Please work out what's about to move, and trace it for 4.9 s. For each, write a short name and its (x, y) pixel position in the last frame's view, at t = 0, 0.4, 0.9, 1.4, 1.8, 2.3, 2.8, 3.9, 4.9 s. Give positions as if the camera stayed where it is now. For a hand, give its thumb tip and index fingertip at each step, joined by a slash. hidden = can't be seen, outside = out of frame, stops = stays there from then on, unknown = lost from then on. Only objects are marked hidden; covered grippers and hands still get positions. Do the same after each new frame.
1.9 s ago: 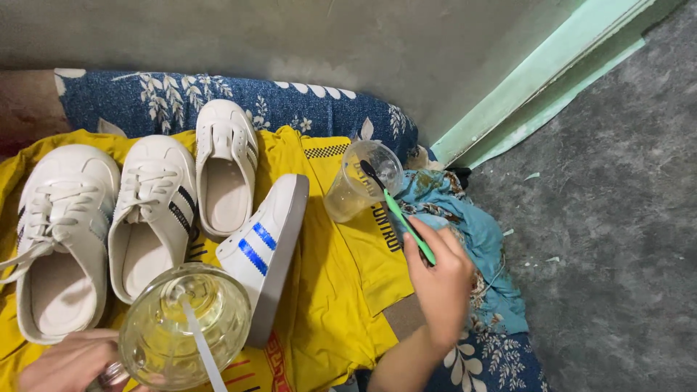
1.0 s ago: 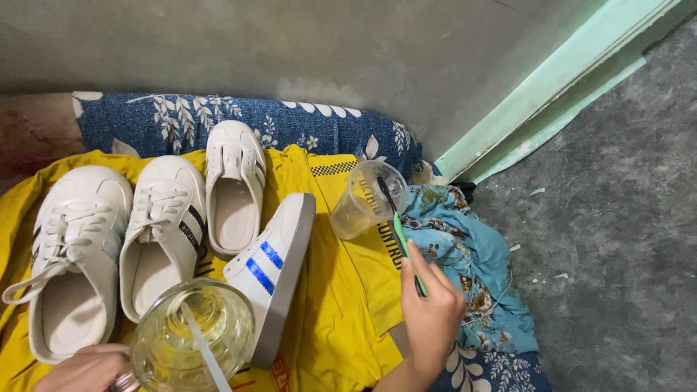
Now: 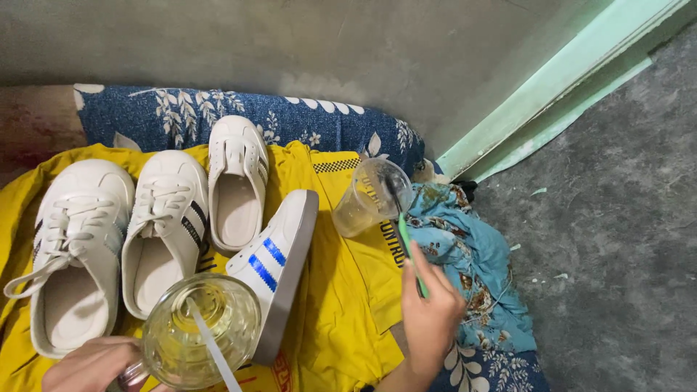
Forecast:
green and black toothbrush: (405, 235) (407, 231) (402, 228) (412, 235) (394, 231) (390, 238) (384, 238) (395, 246) hidden
glass mug with straw: (200, 331) (205, 328) (210, 323) (208, 325) (211, 333) (227, 377) (223, 365) (208, 378) outside
left hand: (172, 365)/(130, 383) (149, 376)/(135, 375) (183, 350)/(142, 377) (190, 356)/(141, 383) (185, 387)/outside outside outside outside outside
right hand: (407, 265)/(416, 241) (402, 258)/(412, 243) (396, 258)/(406, 244) (405, 268)/(417, 254) (395, 259)/(402, 246) (391, 265)/(398, 251) (386, 268)/(392, 252) (395, 275)/(404, 261) unknown

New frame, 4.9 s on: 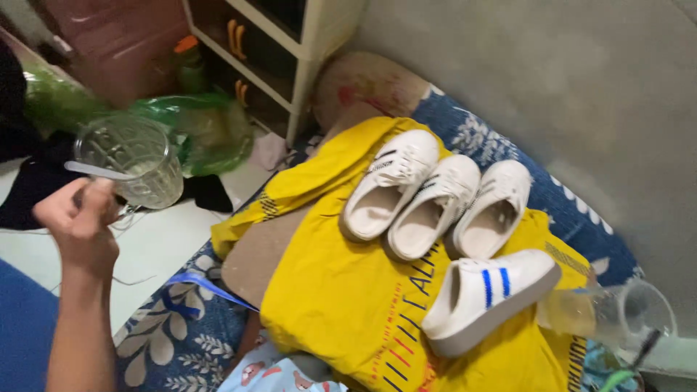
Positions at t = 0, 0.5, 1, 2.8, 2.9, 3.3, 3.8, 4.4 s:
green and black toothbrush: hidden hidden (610, 370) (629, 384) outside (533, 351) (503, 345) (502, 344)
glass mug with straw: (133, 161) (208, 179) (241, 170) hidden hidden hidden hidden hidden
left hand: (108, 180)/(91, 217) (192, 180)/(193, 190) (226, 179)/(227, 183) unknown

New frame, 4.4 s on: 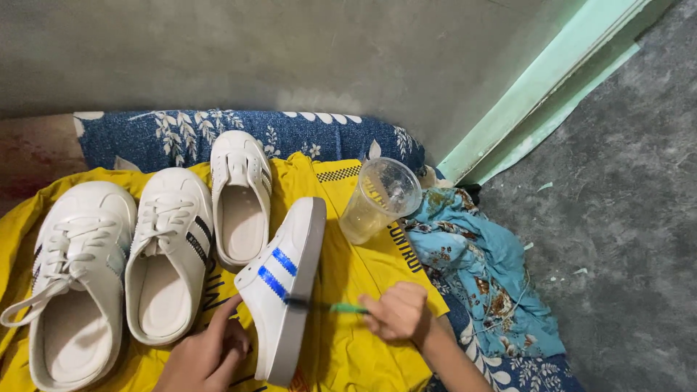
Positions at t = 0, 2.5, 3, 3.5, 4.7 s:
green and black toothbrush: (338, 307) (331, 302) (334, 301) (332, 298) (338, 292)
right hand: (361, 325)/(356, 299) (361, 318)/(358, 300) (361, 314)/(358, 300) (362, 310)/(357, 298) (363, 308)/(358, 290)

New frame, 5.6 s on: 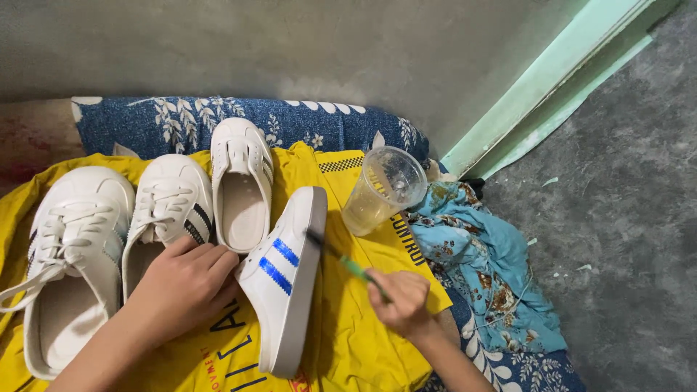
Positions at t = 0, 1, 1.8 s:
green and black toothbrush: (350, 264) (339, 275) (396, 255)
right hand: (376, 280)/(365, 272) (362, 291)/(356, 272) (417, 275)/(410, 265)

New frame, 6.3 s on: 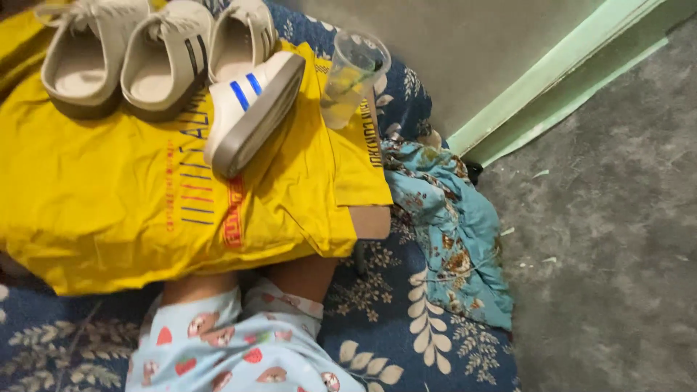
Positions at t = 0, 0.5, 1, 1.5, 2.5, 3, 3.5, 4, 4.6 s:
white shoe with blue stripes: (252, 111) (252, 111) (252, 111) (252, 111) (236, 109) stops

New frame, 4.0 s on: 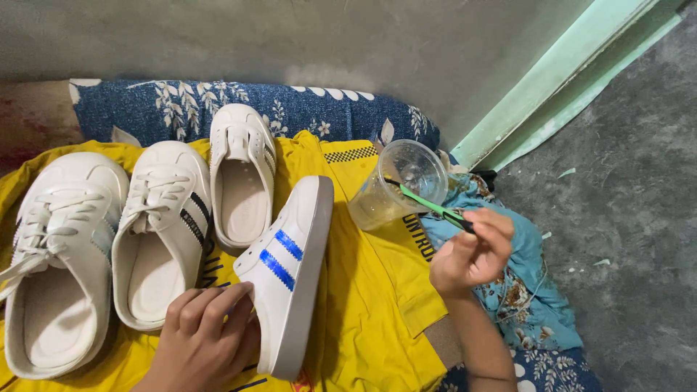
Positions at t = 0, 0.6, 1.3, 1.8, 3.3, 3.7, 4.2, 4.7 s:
green and black toothbrush: (427, 204) (443, 204) (425, 205) (450, 209) (439, 213) (447, 215) (431, 211) (447, 216)
left hand: (252, 321)/(251, 295) (249, 323)/(244, 289) (247, 324)/(241, 294) (247, 325)/(242, 293) (235, 317)/(237, 282) (231, 304)/(236, 295) (232, 305)/(239, 288) (232, 305)/(236, 287)
right hand: (471, 235)/(475, 227) (495, 254)/(496, 240) (460, 255)/(448, 229) (463, 245)/(466, 227) (445, 238)/(453, 225) (449, 243)/(457, 230) (438, 241)/(445, 227) (447, 244)/(452, 231)

